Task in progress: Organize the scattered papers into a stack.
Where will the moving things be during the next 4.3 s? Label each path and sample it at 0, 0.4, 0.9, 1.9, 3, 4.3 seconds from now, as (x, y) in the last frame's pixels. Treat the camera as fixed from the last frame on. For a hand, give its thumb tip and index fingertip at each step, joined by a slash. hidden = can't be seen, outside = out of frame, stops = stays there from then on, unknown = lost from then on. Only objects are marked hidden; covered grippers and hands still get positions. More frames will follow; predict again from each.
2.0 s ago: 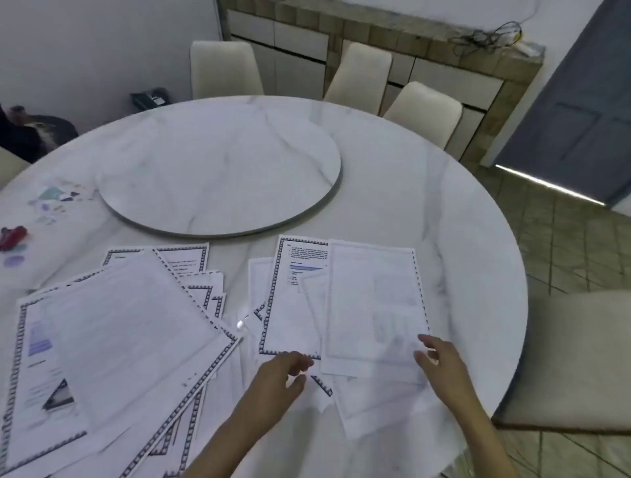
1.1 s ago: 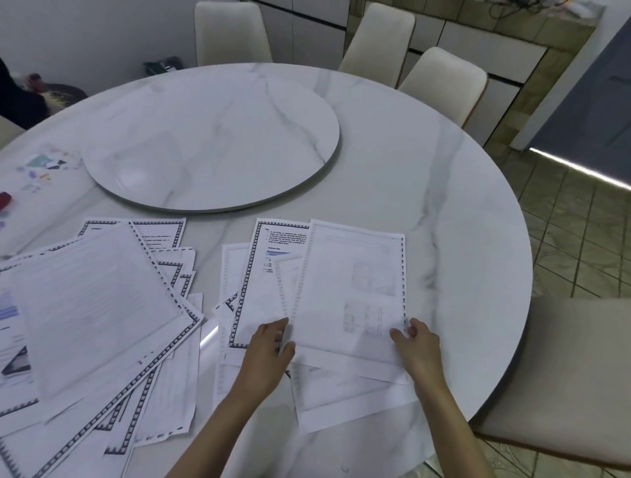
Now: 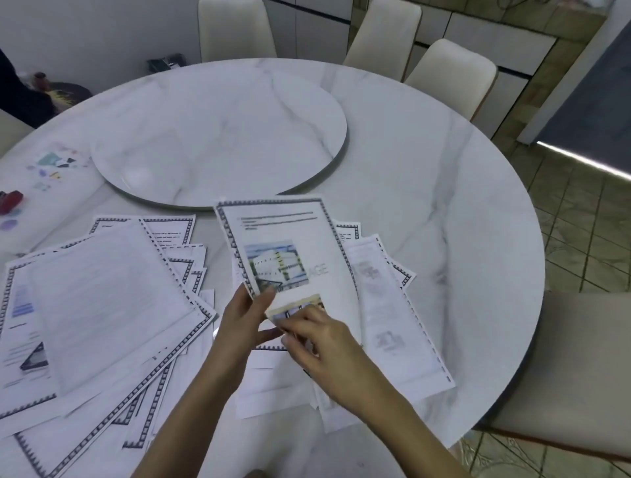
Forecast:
sheet with building and storage unit photos: (294, 274) (294, 325) (294, 326) (298, 327) (208, 337) (264, 328)
sheet with blue table: (345, 233) (345, 233) (345, 233) (345, 233) (307, 289) (372, 261)
sheet of bulleted text: (403, 276) (403, 276) (403, 276) (403, 276) (319, 385) (312, 270)
sheet with tape and colorful card pictures: (389, 330) (389, 330) (372, 321) (382, 320) (421, 309) (477, 280)
sheet with card reader and device pictures: (271, 379) (271, 379) (271, 379) (271, 379) hidden (317, 235)
left hand: (278, 287)/(282, 278) (243, 334)/(248, 316) (245, 335)/(247, 323) (247, 336)/(250, 325) (142, 345)/(143, 334) (207, 333)/(208, 323)
right hand: (282, 327)/(267, 311) (374, 322)/(367, 310) (401, 337)/(427, 320) (410, 331)/(421, 319) (325, 332)/(330, 298) (349, 314)/(357, 292)

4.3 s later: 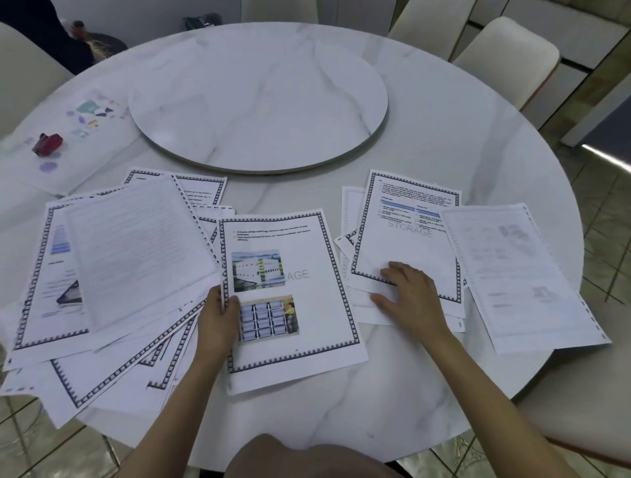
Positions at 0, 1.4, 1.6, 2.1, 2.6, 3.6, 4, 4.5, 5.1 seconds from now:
sheet with building and storage unit photos: (288, 296) (308, 302) (270, 285) (292, 383) stops
sheet with blue table: (408, 241) (375, 260) (321, 280) (310, 278) (309, 279) (303, 279) stops
sheet of bulleted text: (347, 242) (443, 258) (443, 258) (443, 258) (426, 255) (424, 251) (425, 248) (421, 243) (403, 232)
sheet with card reader and device pictures: (353, 209) (373, 207) stops
left hand: (232, 293)/(233, 284) (236, 295)/(234, 276) (231, 291)/(258, 299) (250, 301)/(250, 298) (248, 299)/(249, 294) (239, 301)/(237, 292) stops
right hand: (372, 293)/(382, 273) (348, 297)/(347, 299) (302, 333)/(299, 333) (385, 304)/(393, 281) (399, 302)/(404, 285) (424, 302)/(461, 302) (408, 289)/(474, 293) (413, 290)/(463, 295) (439, 279)/(468, 284)

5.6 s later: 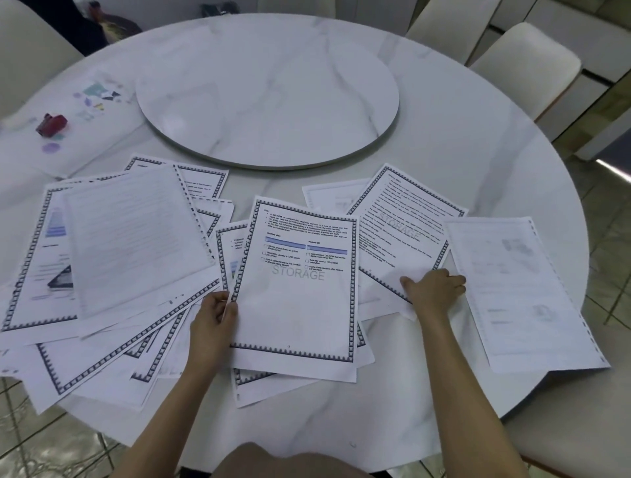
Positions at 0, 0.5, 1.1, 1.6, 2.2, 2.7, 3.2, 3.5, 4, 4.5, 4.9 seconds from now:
sheet with blue table: (298, 284) (297, 285) (296, 286) (303, 214) (348, 254) (365, 200) (349, 252) (348, 248) (346, 245) (332, 381) (312, 394)
sheet of bulleted text: (399, 237) (402, 230) (432, 187) (286, 300) (279, 286) (303, 272) (302, 304) (303, 302) (303, 301) (277, 305) (270, 306)
sheet with tape and colorful card pictures: (519, 291) (519, 291) (519, 291) (519, 291) (519, 291) (519, 291) (518, 292) (505, 290) (455, 226) (348, 262) (342, 292)
left hand: (234, 302)/(232, 292) (233, 302)/(232, 292) (233, 301)/(230, 291) (230, 294)/(237, 291) (231, 292)/(236, 278) (266, 294)/(265, 280) (261, 307)/(262, 298) stops
right hand: (404, 276)/(441, 280) (434, 261)/(439, 257) (473, 256)/(478, 246) (347, 325)/(341, 314) (345, 300)/(349, 290) (366, 266)/(359, 274) (473, 316)/(497, 305) (476, 316)/(481, 315) (481, 260)/(472, 258) (401, 280)/(387, 268) (388, 297)/(376, 290)

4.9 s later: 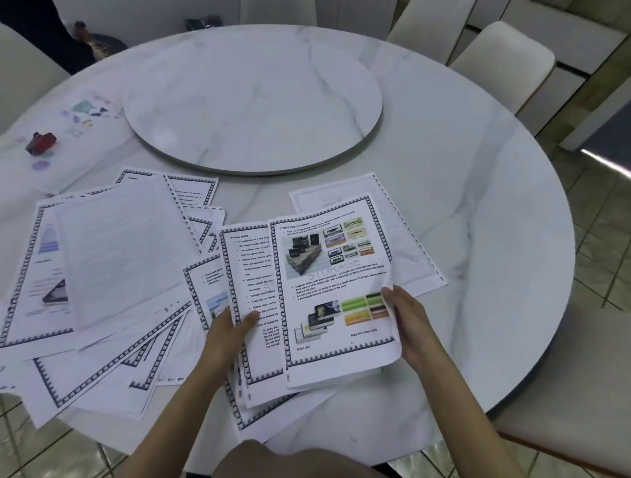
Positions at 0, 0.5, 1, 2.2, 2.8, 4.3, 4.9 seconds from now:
sheet with blue table: (311, 391) (320, 379) (227, 152) (266, 224) (267, 221) (271, 367) (271, 367)
sheet of bulleted text: (264, 306) (247, 295) (180, 228) (229, 286) stops
sheet with tape and colorful card pictures: (333, 288) (320, 285) (363, 259) (344, 332) stops
sheet with card reader and device pictures: (402, 241) (402, 241) (402, 241) (402, 241) (372, 238) (297, 260) (309, 254)
left hand: (255, 309)/(254, 303) (252, 306)/(250, 292) (149, 264)/(140, 248) (191, 299)/(190, 296) (197, 302)/(194, 300) stops
right hand: (380, 290)/(368, 285) (376, 297)/(367, 296) (414, 285)/(409, 282) (371, 277)/(371, 268) (411, 278)/(442, 267) (373, 259)/(378, 253) (365, 285)/(386, 265)

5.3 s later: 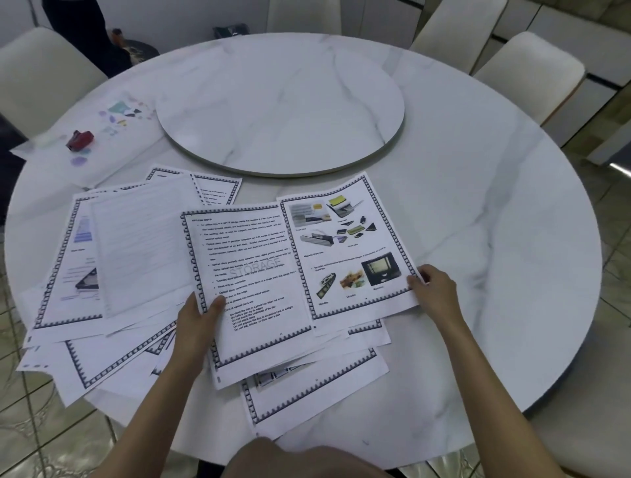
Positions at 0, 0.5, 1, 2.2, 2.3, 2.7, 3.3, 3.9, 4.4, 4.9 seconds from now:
sheet with blue table: (291, 356) (305, 209) (281, 103) (362, 212) (363, 211) (340, 229) hidden hidden hidden hidden
sheet of bulleted text: (256, 284) (267, 264) (240, 190) (314, 276) (314, 272) (292, 277) (258, 285) (265, 291) (276, 254) (318, 237)
sheet with tape and colorful card pictures: (360, 335) (360, 335) (360, 335) (360, 335) (360, 335) (360, 335) (360, 335) (336, 268) (365, 244) (395, 217)
sheet with card reader and device pictures: (345, 251) (429, 231) (399, 234) (349, 186) (379, 242) (418, 255) (449, 261) stops
left hand: (221, 293)/(216, 285) (226, 271)/(226, 256) (198, 222)/(197, 207) (270, 281)/(270, 269) (268, 278)/(270, 269) (248, 277)/(248, 270) (209, 291)/(209, 282) (213, 298)/(214, 286) (224, 269)/(228, 251) (256, 247)/(260, 238)
right hand: (413, 276)/(412, 276) (488, 287)/(486, 277) (452, 288)/(450, 275) (386, 304)/(376, 298) (395, 302)/(386, 294) (489, 294)/(483, 285) (440, 275)/(446, 264) (349, 279)/(370, 270) (402, 252)/(395, 252) (394, 249)/(382, 243)

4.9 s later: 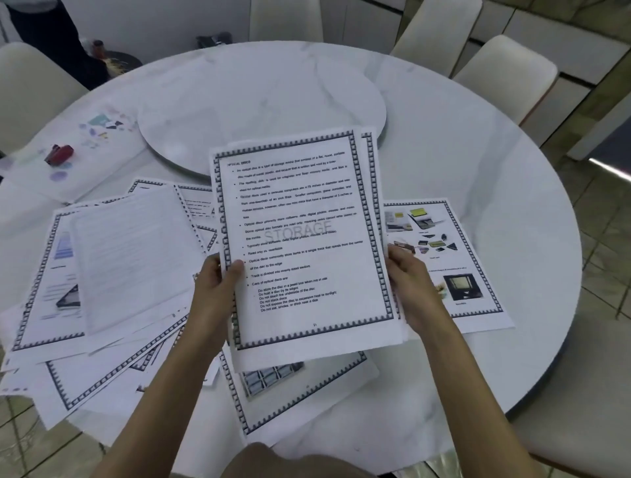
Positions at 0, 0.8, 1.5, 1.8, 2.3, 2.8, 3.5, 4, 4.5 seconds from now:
sheet with building and storage unit photos: (299, 382) (299, 382) (299, 382) (299, 382) (299, 382) (195, 291) (192, 267) (202, 188) (180, 176)
sheet of bulleted text: (301, 244) (291, 310) (294, 297) (290, 257) (315, 301) (296, 327) (278, 320) (330, 249) (343, 242)
sheet with tape and colorful card pictures: (376, 222) (341, 272) (355, 374) (384, 259) hidden hidden hidden hidden hidden
sheet with card reader and device pictures: (436, 262) (427, 265) (412, 260) (413, 243) (316, 201) (279, 237) (286, 232) (348, 134) hidden
left hand: (239, 257)/(243, 248) (249, 307)/(246, 297) (246, 291)/(255, 288) (232, 267)/(245, 263) (252, 296)/(259, 287) (230, 329)/(234, 324) (220, 316)/(222, 304) (267, 249)/(266, 241) (279, 224)/(270, 212)
right hand: (378, 253)/(365, 248) (464, 283)/(499, 279) (468, 272)/(463, 267) (461, 266)/(456, 261) (378, 294)/(365, 293) (354, 292)/(346, 310) (330, 309)/(328, 301) (382, 238)/(378, 229) (405, 228)/(405, 218)

